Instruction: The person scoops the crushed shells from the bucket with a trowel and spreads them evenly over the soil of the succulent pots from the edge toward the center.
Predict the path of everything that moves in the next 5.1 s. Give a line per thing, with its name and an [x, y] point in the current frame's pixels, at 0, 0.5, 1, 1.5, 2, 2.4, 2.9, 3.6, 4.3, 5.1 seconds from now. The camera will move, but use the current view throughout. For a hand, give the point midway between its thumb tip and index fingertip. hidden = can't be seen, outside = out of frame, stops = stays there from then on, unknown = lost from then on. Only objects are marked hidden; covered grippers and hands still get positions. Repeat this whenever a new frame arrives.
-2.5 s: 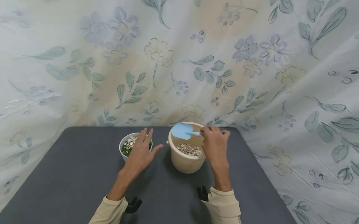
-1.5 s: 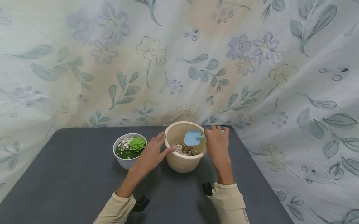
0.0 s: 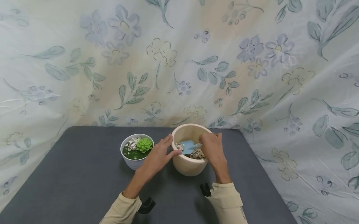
light blue plastic trowel: [191, 147] [196, 143] [198, 139] [198, 138] [190, 138] [186, 138] [173, 137] [160, 138] [146, 136] [143, 129]
left hand: [178, 144] [178, 144] [178, 144] [174, 141] [165, 141] [160, 141] [149, 144] [135, 150] [132, 150] [132, 149]
right hand: [203, 145] [210, 142] [213, 138] [214, 136] [206, 137] [201, 137] [188, 136] [174, 136] [158, 134] [157, 128]

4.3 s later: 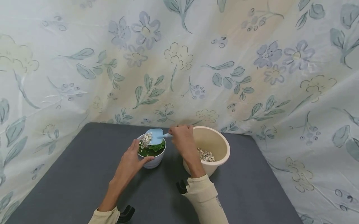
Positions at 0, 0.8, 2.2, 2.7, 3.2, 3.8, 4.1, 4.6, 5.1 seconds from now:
light blue plastic trowel: [160, 136] [158, 129] [212, 145] [207, 150] [203, 152] [201, 154] [202, 152] [213, 149] [217, 145]
left hand: [145, 149] [146, 148] [191, 148] [191, 149] [192, 150] [192, 150] [192, 151] [193, 153] [190, 145]
right hand: [172, 135] [171, 129] [224, 142] [217, 147] [213, 152] [210, 152] [213, 150] [225, 148] [231, 145]

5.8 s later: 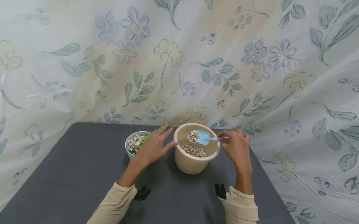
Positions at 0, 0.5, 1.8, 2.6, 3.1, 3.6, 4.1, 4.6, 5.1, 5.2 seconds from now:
light blue plastic trowel: [206, 138] [203, 137] [193, 135] [189, 137] [186, 136] [183, 137] [175, 137] [167, 137] [157, 139] [155, 139]
left hand: [175, 136] [172, 137] [168, 138] [165, 140] [161, 140] [159, 142] [149, 143] [142, 146] [139, 147] [139, 147]
right hand: [221, 138] [217, 137] [209, 136] [204, 136] [200, 136] [196, 137] [188, 135] [179, 135] [169, 137] [166, 137]

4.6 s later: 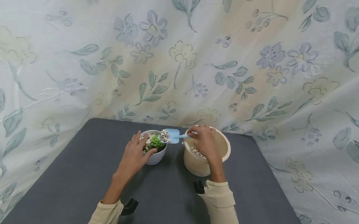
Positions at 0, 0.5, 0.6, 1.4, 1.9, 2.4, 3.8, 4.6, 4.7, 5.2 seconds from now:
light blue plastic trowel: [177, 136] [167, 137] [165, 138] [159, 135] [173, 133] [213, 136] [205, 148] [203, 145] [204, 144] [209, 144]
left hand: [152, 143] [150, 143] [149, 144] [147, 144] [146, 146] [158, 137] [193, 145] stops
right hand: [189, 135] [179, 136] [176, 136] [170, 135] [190, 134] [228, 136] [216, 145] [213, 143] [215, 143] [221, 143]

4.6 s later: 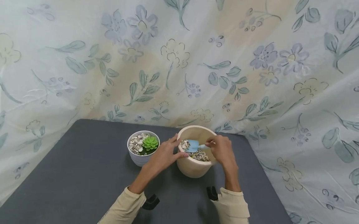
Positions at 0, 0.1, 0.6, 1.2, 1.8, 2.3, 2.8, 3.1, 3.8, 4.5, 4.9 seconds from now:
light blue plastic trowel: [196, 146] [198, 146] [203, 145] [207, 145] [207, 144] [207, 143] [204, 140] [200, 140] [190, 139] [180, 139] [179, 139]
left hand: [186, 147] [186, 146] [186, 146] [186, 146] [184, 143] [182, 143] [178, 141] [176, 141] [167, 142] [154, 142] [153, 142]
right hand: [207, 145] [209, 144] [215, 144] [220, 144] [223, 144] [222, 143] [220, 140] [217, 140] [205, 139] [194, 137] [193, 137]

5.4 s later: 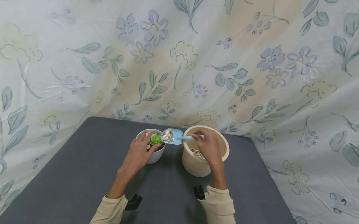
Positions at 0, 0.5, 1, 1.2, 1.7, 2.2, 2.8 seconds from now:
light blue plastic trowel: [180, 138] [174, 137] [166, 140] [163, 140] [164, 132] [207, 128] [199, 150]
left hand: [156, 139] [152, 140] [150, 144] stops
right hand: [193, 135] [187, 135] [179, 137] [174, 137] [177, 133] [223, 128] [211, 143]

